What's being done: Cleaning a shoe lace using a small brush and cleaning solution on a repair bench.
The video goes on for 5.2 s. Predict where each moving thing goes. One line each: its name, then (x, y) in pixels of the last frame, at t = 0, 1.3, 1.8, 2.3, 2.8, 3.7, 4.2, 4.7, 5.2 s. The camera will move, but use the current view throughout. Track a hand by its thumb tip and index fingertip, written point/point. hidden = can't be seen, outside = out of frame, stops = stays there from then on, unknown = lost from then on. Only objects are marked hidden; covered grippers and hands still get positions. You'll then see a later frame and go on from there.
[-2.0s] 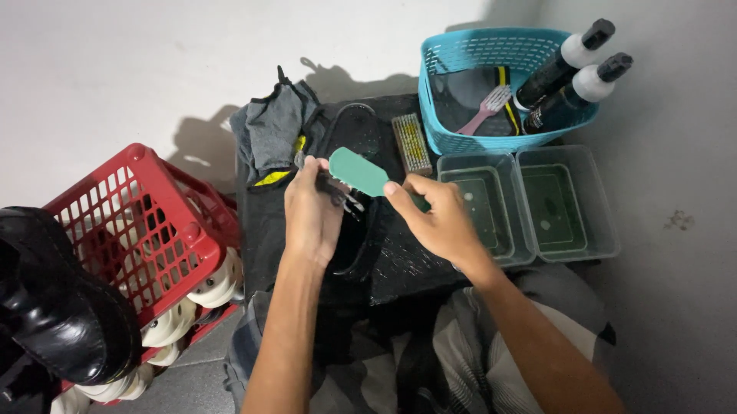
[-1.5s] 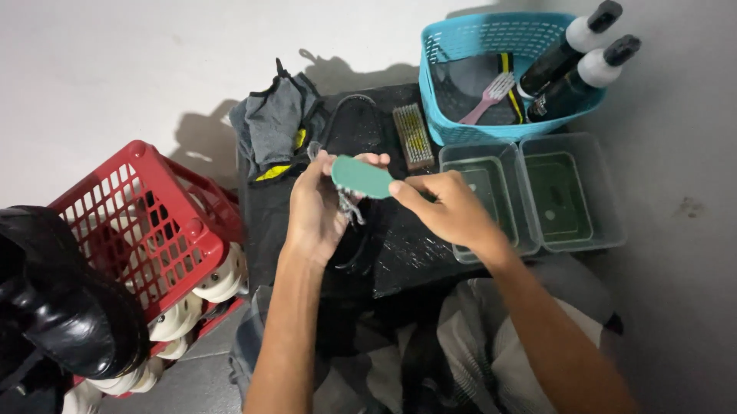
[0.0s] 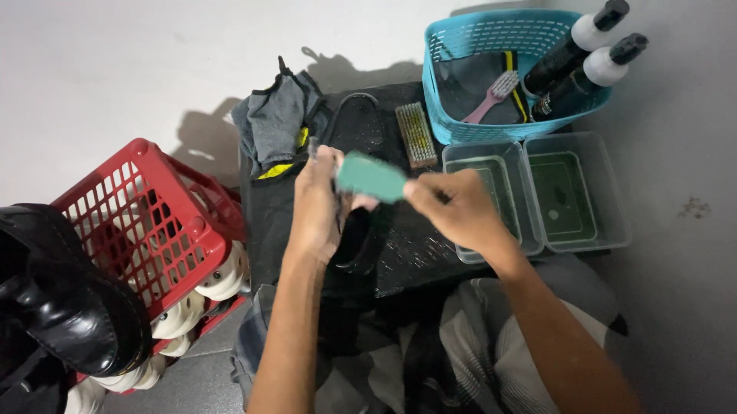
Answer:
green scrub brush: (388, 184) (384, 167) (386, 171) (394, 159) (391, 158) (393, 161) (394, 171) (412, 149) (405, 171)
dark gray shoelace: (337, 198) (330, 160) (358, 194) (359, 191) (358, 184) (365, 184) (352, 180) (354, 169) (354, 179)
left hand: (326, 149)/(346, 165) (338, 163)/(356, 173) (357, 179)/(372, 184) (358, 163)/(353, 151) (356, 158)/(352, 153) (363, 156)/(367, 151) (343, 173)/(346, 169) (348, 172)/(342, 175) (354, 175)/(350, 178)
right hand: (406, 185)/(431, 221) (401, 185)/(396, 181) (410, 174)/(409, 184) (419, 157)/(413, 176) (405, 167)/(412, 177) (406, 170)/(425, 198) (405, 183)/(426, 208) (419, 166)/(442, 190) (408, 180)/(431, 207)

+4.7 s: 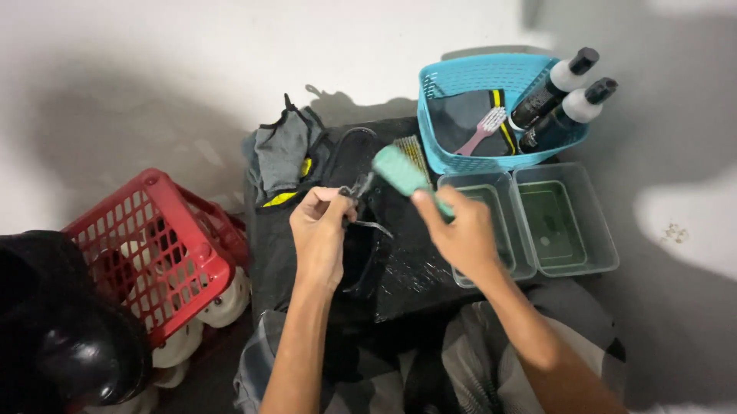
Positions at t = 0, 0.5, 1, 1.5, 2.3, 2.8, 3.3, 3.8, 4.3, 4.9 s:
green scrub brush: (411, 179) (405, 200) (400, 190) (414, 173) (401, 181) (395, 185) (393, 190) (389, 199) (399, 187) (392, 187)
dark gray shoelace: (358, 198) (358, 207) (366, 203) (370, 190) (363, 207) (363, 198) (350, 196) stops
left hand: (353, 201)/(347, 203) (359, 203)/(355, 205) (368, 198)/(365, 192) (371, 194)/(370, 185) (356, 204)/(346, 204) (371, 199)/(370, 181) (360, 202)/(365, 192) (330, 177)/(347, 209) (331, 187)/(344, 213) (345, 191)/(351, 204)
right hand: (418, 195)/(439, 217) (408, 207)/(430, 233) (406, 202)/(421, 232) (419, 191)/(436, 217) (408, 199)/(424, 221) (406, 198)/(421, 224) (407, 197)/(423, 226) (396, 206)/(415, 227) (407, 200)/(418, 216) (405, 204)/(413, 216)

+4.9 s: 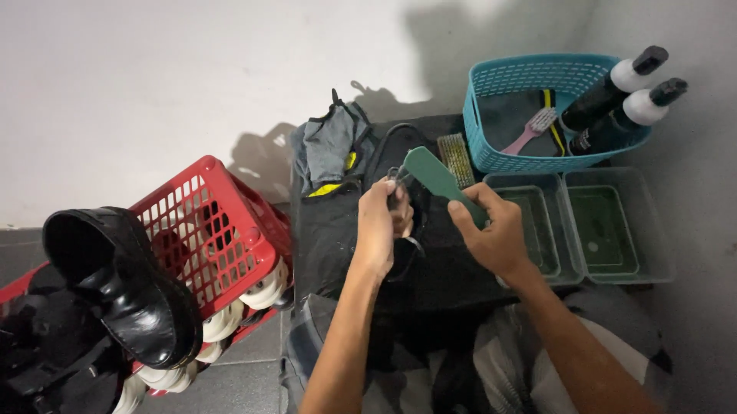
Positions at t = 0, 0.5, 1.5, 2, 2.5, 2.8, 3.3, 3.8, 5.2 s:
green scrub brush: (441, 182) (434, 186) (457, 169) (436, 176) (449, 175) (457, 169) (446, 176) (459, 170) (446, 188)
dark gray shoelace: (396, 187) (405, 195) (413, 181) (412, 184) (412, 182) (416, 179) (414, 177) (411, 177) (413, 202)
left hand: (396, 184)/(402, 196) (398, 183)/(396, 217) (416, 188)/(419, 176) (411, 182)/(419, 197) (412, 176)/(422, 182) (419, 183)/(422, 185) (414, 184)/(416, 171) (409, 182)/(409, 172) (412, 201)/(424, 179)
right hand: (454, 200)/(460, 211) (441, 205)/(452, 215) (468, 187)/(467, 198) (449, 198)/(454, 208) (460, 195)/(451, 209) (462, 191)/(455, 204) (456, 192)/(451, 202) (468, 183)/(468, 196) (460, 197)/(464, 208)

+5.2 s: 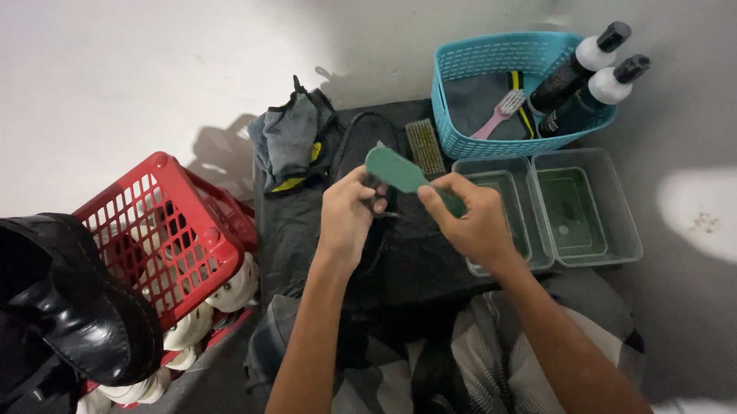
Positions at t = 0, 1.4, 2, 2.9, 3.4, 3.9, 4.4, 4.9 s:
green scrub brush: (408, 177) (416, 169) (414, 169) (436, 151) (426, 162) (415, 186) (432, 161) (423, 169)
dark gray shoelace: (377, 193) (373, 167) (376, 175) (380, 170) (382, 169) (383, 208) (384, 181) (384, 186)
left hand: (375, 192)/(388, 168) (369, 171)/(370, 157) (375, 177)/(390, 192) (377, 169)/(390, 179) (374, 171)/(385, 158) (376, 176)/(388, 181) stops
right hand: (422, 186)/(427, 197) (432, 184)/(427, 194) (429, 183)/(424, 195) (451, 172)/(446, 185) (441, 182)/(436, 198) (436, 185)/(443, 195) (438, 180)/(449, 195) (427, 188)/(441, 200)

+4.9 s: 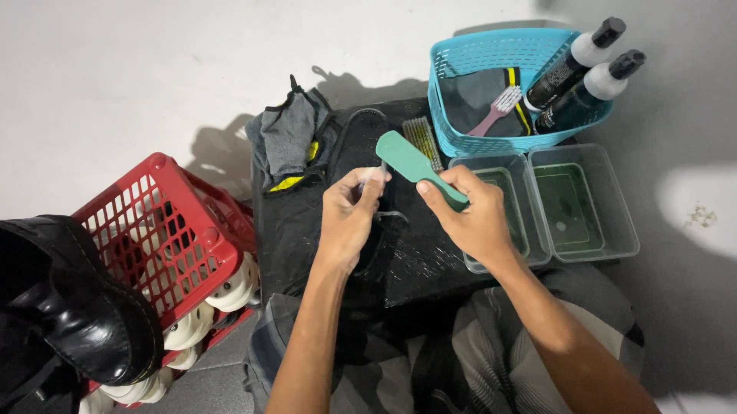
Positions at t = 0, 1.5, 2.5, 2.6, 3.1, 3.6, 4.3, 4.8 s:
green scrub brush: (418, 167) (411, 165) (432, 150) (408, 188) (395, 211) (392, 223) (397, 231) (408, 185)
dark gray shoelace: (380, 184) (350, 179) (374, 173) (365, 188) (347, 199) (343, 204) (342, 208) (353, 222)
left hand: (377, 176)/(389, 180) (333, 157)/(367, 162) (367, 173)/(383, 193) (365, 173)/(383, 194) (341, 162)/(351, 180) (342, 167)/(346, 191) (327, 160)/(328, 189) (313, 158)/(321, 185)
right hand: (423, 185)/(436, 197) (422, 184)/(426, 201) (446, 170)/(449, 187) (422, 196)/(430, 214) (408, 217)/(426, 233) (407, 226)/(426, 250) (407, 232)/(433, 254) (406, 211)/(416, 216)

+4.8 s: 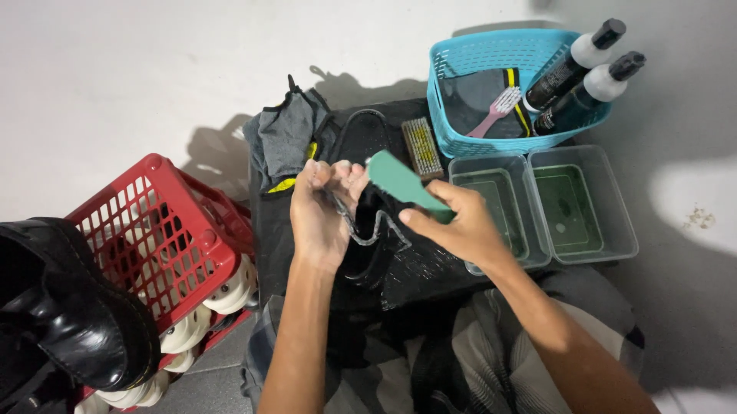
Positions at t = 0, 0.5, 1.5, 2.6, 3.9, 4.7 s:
green scrub brush: (408, 187) (394, 197) (417, 168) (411, 174) (420, 159) (415, 172)
dark gray shoelace: (352, 224) (334, 215) (394, 202) (373, 168) (394, 172) (382, 181)
left hand: (311, 160)/(319, 188) (289, 168)/(306, 189) (381, 173)/(409, 208) (373, 177)/(387, 187) (397, 184)/(401, 180) (381, 178)/(392, 186)
right hand: (406, 214)/(415, 218) (402, 223)/(407, 232) (407, 190)/(410, 204) (412, 196)/(427, 226) (426, 181)/(432, 214) (421, 187)/(442, 222)

